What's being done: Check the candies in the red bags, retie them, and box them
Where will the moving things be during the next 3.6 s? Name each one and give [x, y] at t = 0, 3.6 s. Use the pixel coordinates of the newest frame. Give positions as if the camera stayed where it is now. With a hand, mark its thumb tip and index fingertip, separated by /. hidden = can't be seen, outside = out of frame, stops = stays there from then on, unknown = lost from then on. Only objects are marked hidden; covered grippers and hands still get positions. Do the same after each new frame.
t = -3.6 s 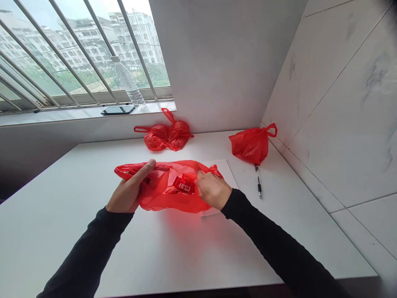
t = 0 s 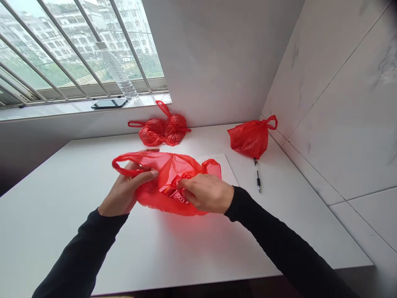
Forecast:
red plastic candy bag: [172, 184] [170, 175]
left hand: [161, 173]/[160, 156] [151, 147]/[155, 157]

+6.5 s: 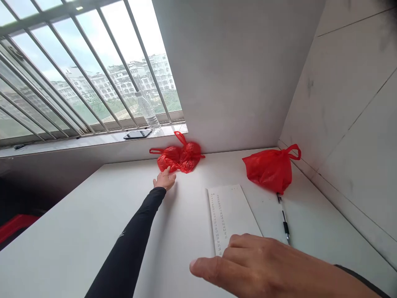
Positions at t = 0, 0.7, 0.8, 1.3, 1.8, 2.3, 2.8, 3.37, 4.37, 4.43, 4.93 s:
red plastic candy bag: [168, 161] [155, 221] [157, 227] [209, 231] [197, 230] [195, 208] [195, 214] [202, 230] [206, 226] [206, 227] [197, 227]
left hand: [180, 173]/[177, 167] [149, 217]/[152, 210] [154, 219]/[151, 218] [195, 214]/[190, 221] [185, 218]/[185, 196] [163, 196]/[166, 195] [166, 198]/[163, 205] [179, 215]/[170, 221] [193, 219]/[192, 227] [194, 222]/[191, 235] [181, 211]/[181, 216]
right hand: outside/[194, 277] outside outside [210, 226]/[201, 208] [208, 224]/[210, 208] [225, 199]/[226, 198] [228, 192]/[227, 172] [213, 222]/[217, 231] [222, 223]/[218, 208] [222, 222]/[217, 206] [218, 225]/[218, 231]

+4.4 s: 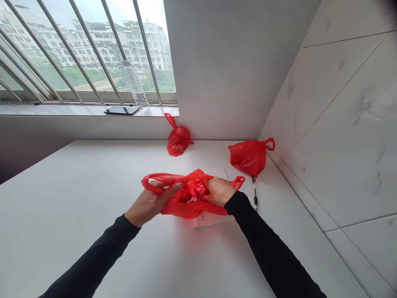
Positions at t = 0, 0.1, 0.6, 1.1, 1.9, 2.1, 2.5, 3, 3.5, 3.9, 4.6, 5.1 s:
red plastic candy bag: [194, 196] [193, 197] [187, 196] [184, 198] [194, 203] [195, 204] [198, 247] [191, 219] [195, 228] [197, 232] [196, 238] [193, 227]
left hand: [184, 187]/[183, 194] [186, 189]/[182, 200] [174, 180]/[173, 185] [175, 178]/[173, 187] [168, 191]/[157, 202] [161, 196]/[150, 206] [157, 208]/[160, 206] [173, 178]/[175, 183] [189, 195]/[193, 196] [202, 214]/[189, 216] [200, 218]/[185, 222] [183, 180]/[185, 201]
right hand: [206, 197]/[203, 186] [206, 196]/[202, 184] [204, 197]/[202, 202] [196, 199]/[189, 194] [234, 183]/[233, 183] [237, 188]/[237, 187] [245, 227]/[237, 213] [209, 182]/[207, 165] [199, 174]/[198, 175] [189, 185]/[187, 183] [178, 190]/[172, 184] [192, 174]/[192, 178]

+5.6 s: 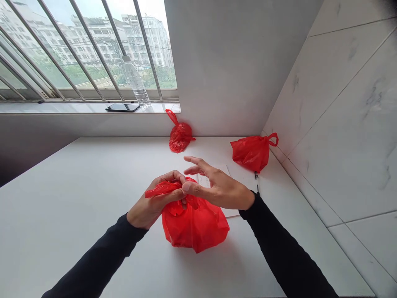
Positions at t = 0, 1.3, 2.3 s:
red plastic candy bag: [195, 221] [188, 222] [168, 200]
left hand: [191, 191]/[184, 188] [179, 181]/[184, 176] [140, 164]/[142, 177]
right hand: [185, 191]/[183, 158] [181, 184]/[184, 185] [187, 197]/[206, 198]

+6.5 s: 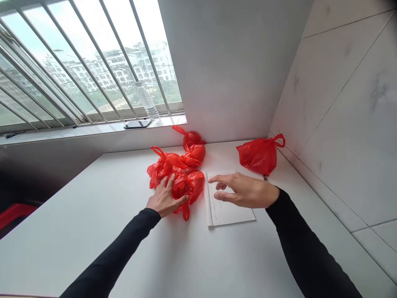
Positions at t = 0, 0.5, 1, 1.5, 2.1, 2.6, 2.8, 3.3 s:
red plastic candy bag: [186, 187] [175, 190] [171, 192] [200, 152] [210, 155] stops
red plastic candy bag: [194, 156] [194, 156] [189, 159] [192, 146] [204, 150] stops
red plastic candy bag: [163, 168] [161, 169] [154, 170] [156, 168] [156, 171] [207, 134] [227, 142] [228, 141]
left hand: [187, 192]/[173, 174] [166, 182]/[158, 168] [160, 182]/[158, 172] [151, 177]/[146, 168] [181, 202]/[191, 195] [202, 229]/[208, 226] [198, 226]/[204, 227] [193, 235]/[207, 223]
right hand: [215, 195]/[208, 182] [182, 190]/[179, 158] [173, 178]/[168, 172] [205, 138]/[205, 134] [165, 172]/[156, 166] [205, 128]/[204, 124] [214, 132]/[213, 122] [188, 156]/[190, 151]

